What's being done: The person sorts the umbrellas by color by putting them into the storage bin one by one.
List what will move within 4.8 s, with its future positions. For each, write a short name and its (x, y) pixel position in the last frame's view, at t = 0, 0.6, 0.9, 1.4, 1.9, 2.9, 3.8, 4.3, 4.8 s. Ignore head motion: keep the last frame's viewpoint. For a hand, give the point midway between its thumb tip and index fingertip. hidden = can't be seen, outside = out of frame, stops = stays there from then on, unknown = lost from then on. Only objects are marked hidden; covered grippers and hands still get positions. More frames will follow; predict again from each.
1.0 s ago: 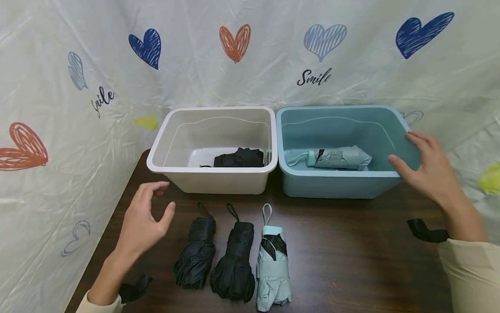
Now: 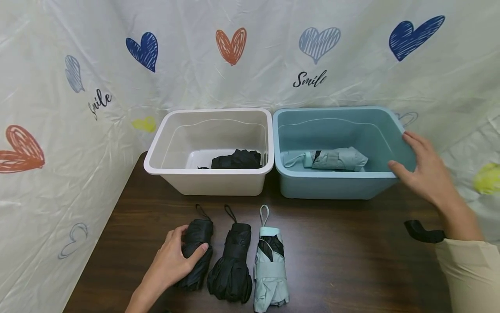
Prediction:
black folded umbrella: (195, 254) (196, 255) (196, 255) (197, 254) (200, 254) (183, 238) (177, 204) (168, 184) (169, 167)
left hand: (203, 236) (206, 239) (204, 240) (206, 244) (208, 242) (191, 225) (183, 192) (173, 173) (174, 157)

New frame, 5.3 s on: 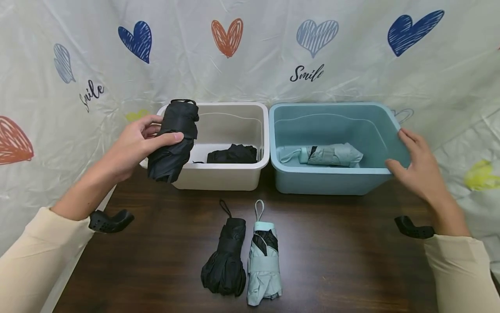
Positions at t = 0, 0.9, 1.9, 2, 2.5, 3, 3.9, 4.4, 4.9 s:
black folded umbrella: (173, 141) (178, 119) (197, 137) (200, 147) stops
left hand: (182, 131) (190, 112) (203, 120) (202, 119) (185, 122) (165, 135) (205, 207) (226, 225) (237, 236)

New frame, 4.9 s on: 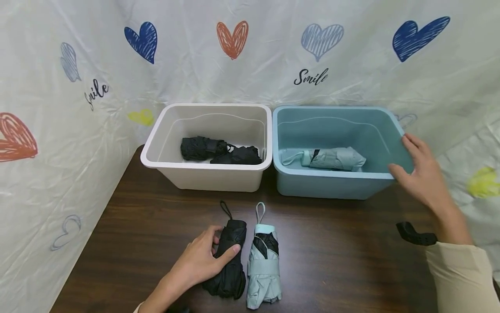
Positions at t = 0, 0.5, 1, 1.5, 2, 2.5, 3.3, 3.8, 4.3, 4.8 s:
black folded umbrella: (228, 259) (228, 259) (229, 259) (229, 260) (221, 259) (212, 261) (196, 249) (179, 230) (179, 220) (177, 211)
left hand: (238, 238) (239, 240) (239, 244) (237, 249) (229, 248) (220, 247) (205, 233) (188, 212) (186, 203) (185, 196)

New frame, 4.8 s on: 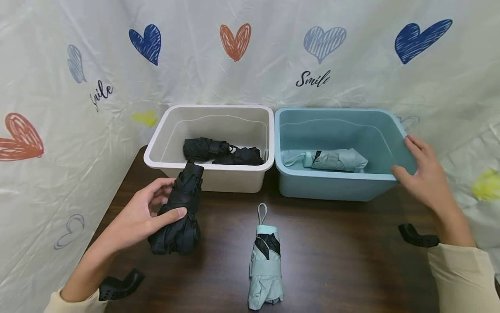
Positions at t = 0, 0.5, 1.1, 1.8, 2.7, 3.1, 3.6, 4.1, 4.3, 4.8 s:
black folded umbrella: (180, 211) (183, 200) (185, 185) (182, 162) (188, 142) (195, 134) (200, 144) hidden hidden hidden
left hand: (188, 196) (191, 186) (192, 173) (192, 151) (197, 136) (204, 132) (207, 137) (199, 138) (200, 144) (198, 147)

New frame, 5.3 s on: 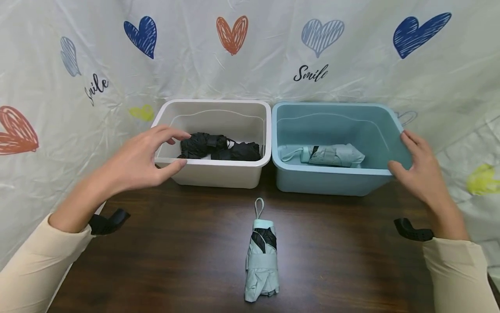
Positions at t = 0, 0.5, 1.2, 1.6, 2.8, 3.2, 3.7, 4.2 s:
light blue folded umbrella: (262, 260) (262, 260) (262, 260) (262, 260) (265, 260) (266, 259) (268, 257) (268, 251)
left hand: (194, 150) (195, 167) (222, 196) (249, 215) (272, 240) (274, 243) (276, 247) (276, 249)

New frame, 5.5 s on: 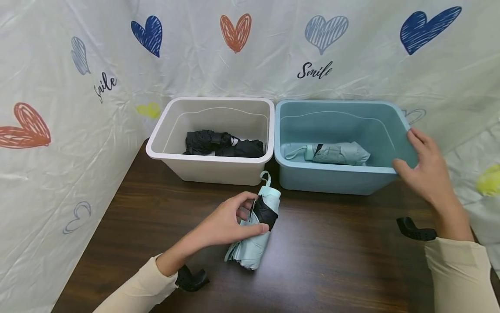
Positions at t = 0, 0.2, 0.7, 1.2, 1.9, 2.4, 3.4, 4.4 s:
light blue folded umbrella: (257, 229) (257, 215) (259, 181) (280, 148) (298, 116) (300, 119) (303, 149) (303, 149)
left hand: (269, 213) (269, 201) (269, 163) (288, 129) (308, 104) (314, 108) (281, 113) (217, 168)
right hand: (415, 144) (415, 143) (414, 142) (413, 143) (414, 143) (415, 143) (414, 145) (383, 185)

